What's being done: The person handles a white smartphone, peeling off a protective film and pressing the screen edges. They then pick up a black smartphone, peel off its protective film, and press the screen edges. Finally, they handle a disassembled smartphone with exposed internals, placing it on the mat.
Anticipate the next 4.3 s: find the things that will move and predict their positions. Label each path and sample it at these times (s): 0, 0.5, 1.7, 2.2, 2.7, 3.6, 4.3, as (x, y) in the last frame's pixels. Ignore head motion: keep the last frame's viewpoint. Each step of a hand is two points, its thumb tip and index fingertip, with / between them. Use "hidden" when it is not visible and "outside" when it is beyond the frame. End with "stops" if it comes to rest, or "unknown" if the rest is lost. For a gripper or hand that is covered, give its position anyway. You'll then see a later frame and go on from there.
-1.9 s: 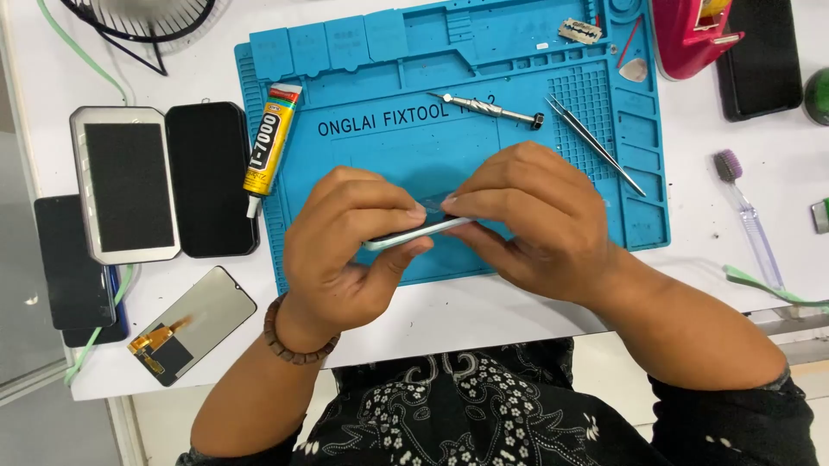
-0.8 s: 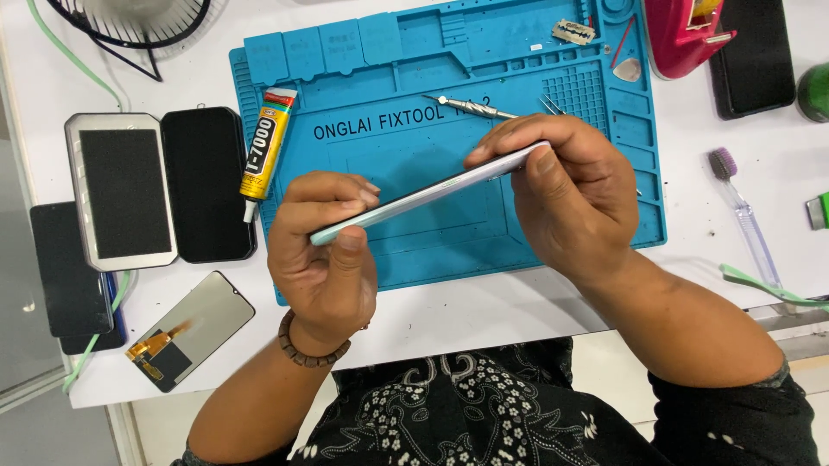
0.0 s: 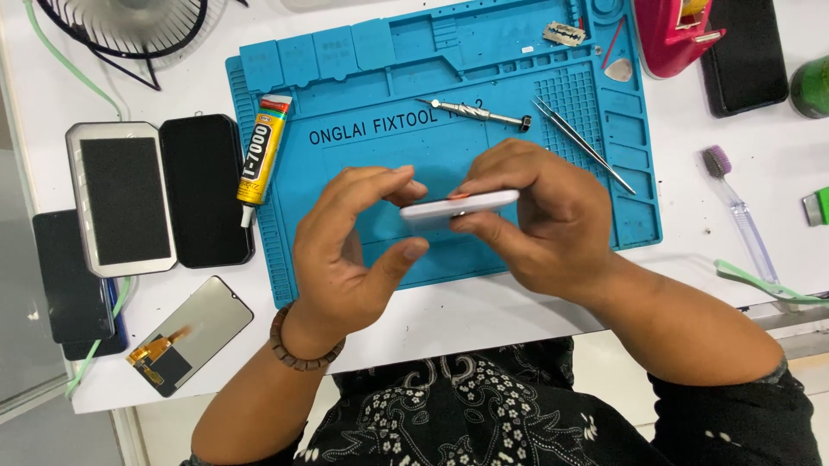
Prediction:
white Oppo smartphone: (457, 207) (429, 232) (406, 226) (395, 203) (388, 194) (408, 206) (406, 206)
left hand: (421, 242)/(410, 177) (409, 248)/(414, 224) (372, 222)/(377, 203) (325, 163)/(331, 149) (300, 170)/(338, 136) (352, 191)/(370, 142) (351, 183)/(359, 150)
right hand: (455, 221)/(465, 195) (465, 232)/(431, 220) (431, 232)/(426, 222) (400, 262)/(404, 170) (408, 244)/(385, 200) (442, 191)/(381, 220) (442, 188)/(379, 226)

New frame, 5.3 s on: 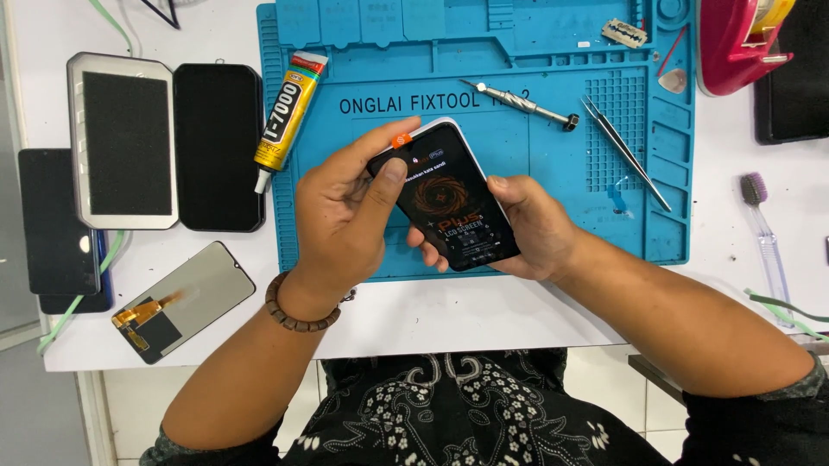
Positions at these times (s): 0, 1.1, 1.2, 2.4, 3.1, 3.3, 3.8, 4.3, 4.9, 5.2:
white Oppo smartphone: (444, 194) (445, 193) (446, 193) (444, 192) (440, 192) (439, 197) (456, 197) (451, 162) (437, 184) (415, 184)
clear printed protective film with orange tab: (444, 197) (445, 197) (446, 196) (446, 195) (442, 196) (441, 199) (456, 201) (451, 169) (426, 200) (403, 205)
left hand: (395, 168)/(409, 124) (399, 177)/(410, 119) (399, 179)/(410, 121) (420, 182)/(419, 116) (457, 195)/(404, 126) (447, 184)/(399, 135) (378, 143)/(402, 120) (442, 169)/(449, 129) (409, 163)/(427, 115) (325, 142)/(420, 106)
right hand: (487, 181)/(413, 204) (490, 182)/(412, 194) (489, 180)/(412, 195) (487, 178)/(414, 194) (486, 170)/(413, 199) (490, 176)/(408, 203) (513, 152)/(412, 187) (488, 155)/(458, 164) (459, 97)/(453, 93) (420, 101)/(431, 107)

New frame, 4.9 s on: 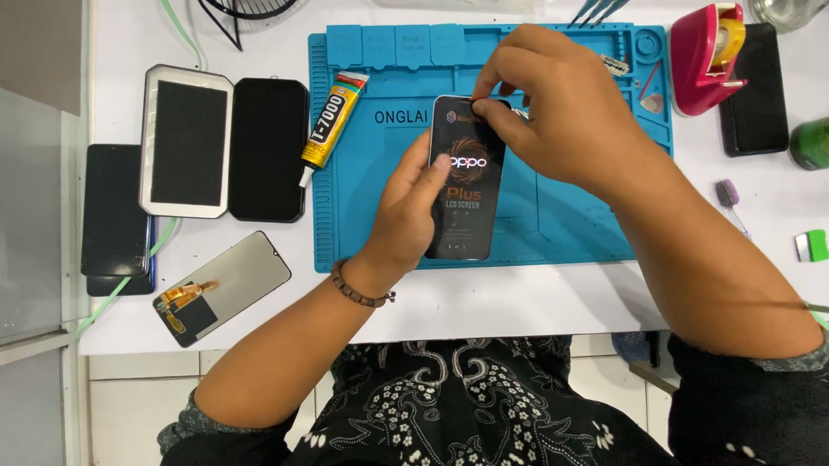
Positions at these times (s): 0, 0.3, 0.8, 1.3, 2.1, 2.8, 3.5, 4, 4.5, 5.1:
white Oppo smartphone: (464, 179) (449, 174) (408, 144) (371, 120) (410, 135) (425, 134) (435, 139) (441, 155) (457, 160) (460, 173)
clear printed protective film with orange tab: (464, 180) (449, 182) (433, 236) (531, 67) (460, 67) stops
left hand: (444, 157)/(455, 123) (381, 135)/(453, 112) (313, 119)/(403, 84) (285, 107)/(351, 60) (358, 113)/(402, 88) (400, 127)/(391, 82) (418, 131)/(418, 86) (446, 163)/(433, 113) (469, 186)/(444, 111) (479, 193)/(456, 125)
right hand: (485, 105)/(481, 101) (456, 105)/(466, 110) (461, 289)/(461, 296) (625, 43)/(632, 43) (750, 81)/(742, 78) (746, 79)/(744, 92) (726, 81)/(716, 99) (719, 95)/(711, 102) (654, 126)/(656, 130) (506, 203)/(514, 172)

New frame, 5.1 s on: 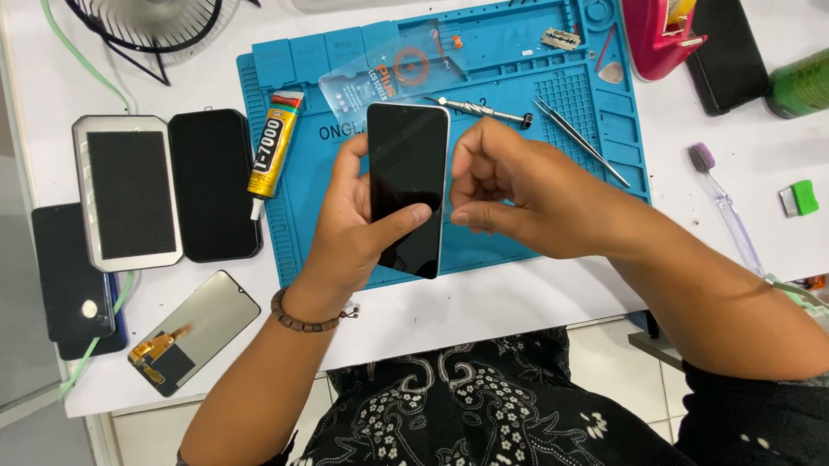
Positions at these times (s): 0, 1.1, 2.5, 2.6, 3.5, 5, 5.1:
white Oppo smartphone: (407, 189) (412, 194) (384, 201) (380, 198) (394, 175) (392, 159) (395, 146)
left hand: (427, 209)/(397, 137) (434, 217)/(403, 143) (400, 214)/(390, 137) (399, 210)/(383, 146) (384, 186)/(364, 116) (359, 174)/(355, 114) (356, 179)/(352, 109)
right hand: (457, 216)/(460, 182) (454, 224)/(486, 182) (425, 270)/(419, 219) (424, 266)/(419, 213) (685, 29)/(693, 38) (699, 62)/(692, 70) (652, 95)/(668, 80)

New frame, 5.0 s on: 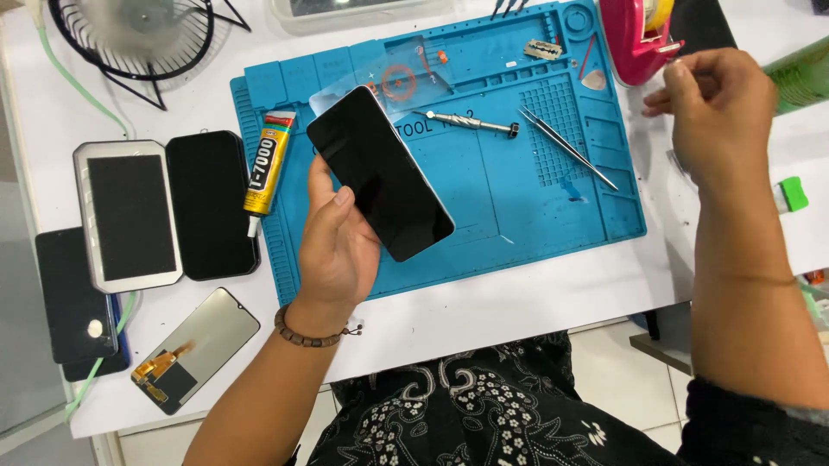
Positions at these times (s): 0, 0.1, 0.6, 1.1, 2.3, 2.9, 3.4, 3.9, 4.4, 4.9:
white Oppo smartphone: (380, 173) (382, 161) (409, 157) (438, 224) (411, 212) (412, 231) (417, 235) (417, 221) stops
left hand: (348, 190)/(343, 131) (343, 195)/(339, 126) (273, 201)/(356, 128) (412, 251)/(436, 190) (433, 232)/(401, 182) (422, 247)/(426, 185) (428, 249)/(427, 183) (419, 224)/(414, 170) (419, 223)/(411, 169) (408, 217)/(404, 162)
right hand: (677, 67)/(671, 75) (631, 101)/(645, 86) (512, 142)/(522, 92) (480, 125)/(482, 79) (447, 240)/(447, 243) (436, 249)/(438, 247) (435, 214)/(451, 211) (672, 38)/(678, 49) (683, 29)/(685, 21) (676, 44)/(669, 64)

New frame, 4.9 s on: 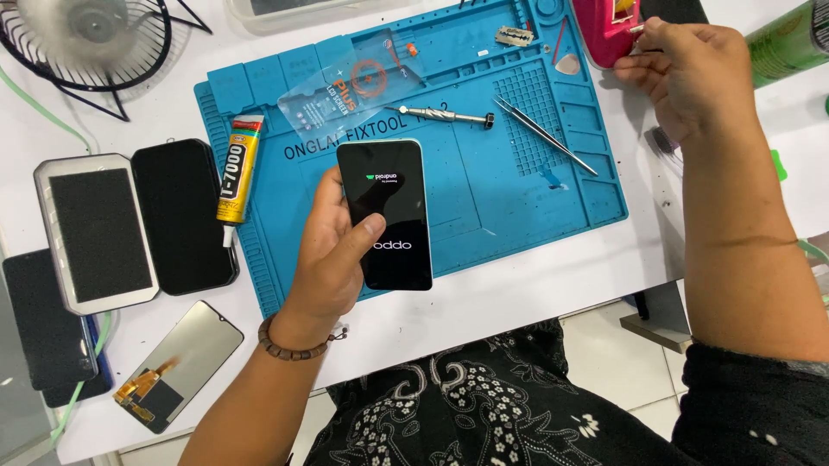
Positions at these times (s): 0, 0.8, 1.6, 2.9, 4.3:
white Oppo smartphone: (387, 215) (379, 220) (373, 242) (359, 244) (373, 286)
left hand: (380, 217)/(374, 160) (368, 199)/(366, 157) (378, 209)/(372, 193) (386, 226)/(359, 219) (393, 290)/(373, 259)
right hand: (645, 22)/(639, 43) (637, 37)/(636, 47) (530, 131)/(534, 138) (408, 230)/(395, 186) (398, 256)/(383, 226)

